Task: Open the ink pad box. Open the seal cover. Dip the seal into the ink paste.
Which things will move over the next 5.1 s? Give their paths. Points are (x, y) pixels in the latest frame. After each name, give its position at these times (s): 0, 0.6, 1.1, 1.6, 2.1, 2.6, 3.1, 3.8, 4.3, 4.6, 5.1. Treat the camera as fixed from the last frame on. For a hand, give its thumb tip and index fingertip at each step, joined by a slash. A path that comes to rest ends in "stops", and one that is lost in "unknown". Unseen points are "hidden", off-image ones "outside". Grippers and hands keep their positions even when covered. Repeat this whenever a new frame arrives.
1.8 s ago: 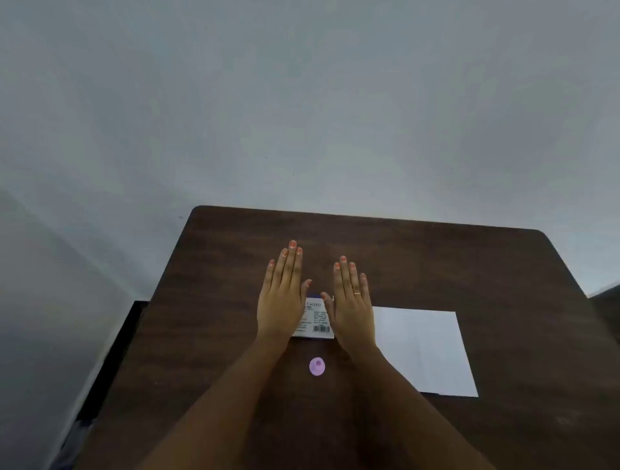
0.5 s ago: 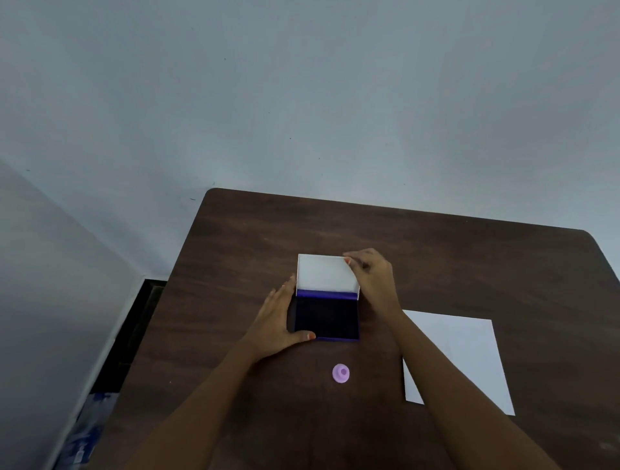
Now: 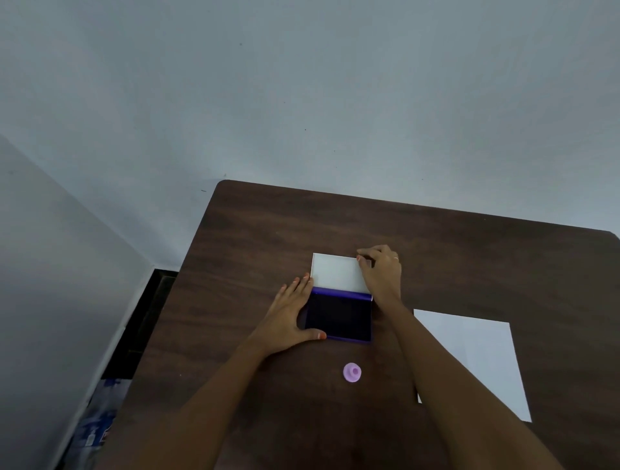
small pink seal stamp: (353, 371) (353, 371) (356, 364) (375, 356) (397, 362) (371, 344) (335, 302) (330, 306) (328, 307) (326, 307) (345, 298)
round seal cap with yellow smiley: hidden hidden (346, 368) (345, 363) (342, 383) stops
left hand: (326, 330)/(311, 275) (312, 328)/(311, 297) (345, 380)/(345, 352) (345, 376)/(345, 351) (347, 389)/(345, 370) (336, 356)/(330, 345) (310, 334)/(302, 295) (320, 336)/(311, 281) stops
right hand: (363, 256)/(361, 252) (343, 339)/(345, 335) (351, 363)/(352, 352) (385, 354)/(370, 355) (395, 361)/(384, 356) (369, 345)/(371, 331) (333, 299)/(334, 294) (326, 302)/(331, 295) (324, 307)/(331, 294) (323, 310)/(328, 293) (353, 297)/(356, 290)

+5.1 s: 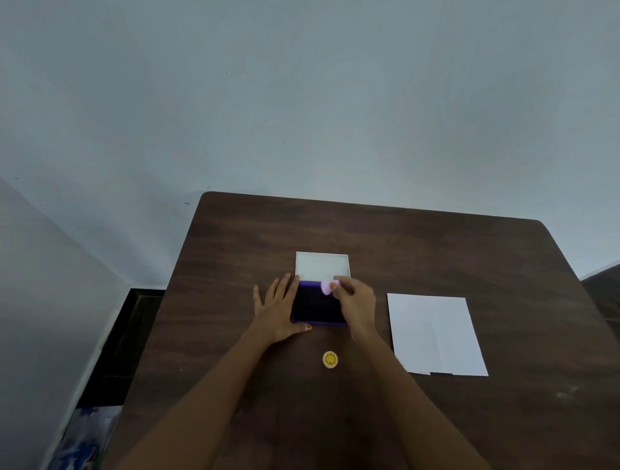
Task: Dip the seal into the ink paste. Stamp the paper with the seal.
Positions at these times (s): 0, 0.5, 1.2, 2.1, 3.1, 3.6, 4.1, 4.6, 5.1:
small pink seal stamp: (328, 287) (411, 286) (405, 299) (395, 300) (391, 301) (406, 295) (430, 296) (427, 298) (421, 310)
left hand: (310, 323)/(296, 272) (374, 314)/(373, 288) (398, 347)/(387, 291) (397, 347)/(387, 292) (395, 348)/(385, 291) (397, 347)/(386, 291) (394, 346)/(385, 290) (394, 346)/(384, 290) (356, 314)/(352, 310)
right hand: (335, 284)/(337, 279) (418, 288)/(413, 285) (406, 292)/(410, 294) (395, 293)/(400, 293) (395, 295)/(402, 304) (408, 290)/(412, 294) (435, 294)/(430, 296) (434, 295)/(430, 298) (429, 310)/(419, 312)

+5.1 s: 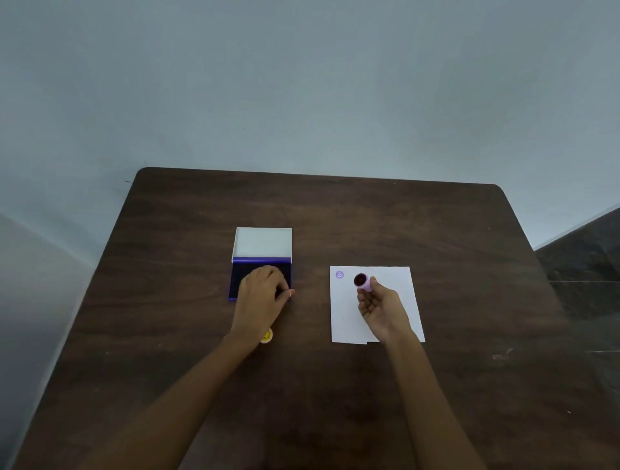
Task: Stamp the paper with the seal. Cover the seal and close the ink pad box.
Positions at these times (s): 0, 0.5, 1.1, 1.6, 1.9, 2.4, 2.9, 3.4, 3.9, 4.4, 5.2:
ink pad box with hinged white lid: (262, 260) (262, 260) (262, 260) (262, 260) (262, 260) (262, 260) (262, 260) (264, 262) (266, 261) (261, 276) (261, 277)
small pink seal stamp: (362, 281) (302, 324) (293, 317) (280, 318) (281, 318) (272, 317) stops
round seal cap with yellow smiley: (266, 336) (266, 336) (272, 318) (273, 318) (273, 319) (267, 322) hidden hidden hidden hidden hidden
left hand: (291, 288)/(287, 284) (265, 352)/(267, 311) (273, 316)/(278, 307) (273, 319)/(278, 307) (275, 321)/(279, 310) (274, 317)/(278, 316) (224, 289)/(231, 285) (228, 249)/(227, 245) (232, 251)/(230, 241) (233, 278)/(231, 269) (234, 294)/(236, 291)
right hand: (367, 280)/(358, 283) (306, 322)/(299, 324) (299, 313)/(295, 311) (277, 308)/(289, 305) (286, 308)/(292, 306) (270, 298)/(285, 299) (261, 334)/(269, 312) (297, 246)/(302, 241) (295, 245)/(297, 237) (288, 279)/(287, 274) (287, 306)/(288, 298)

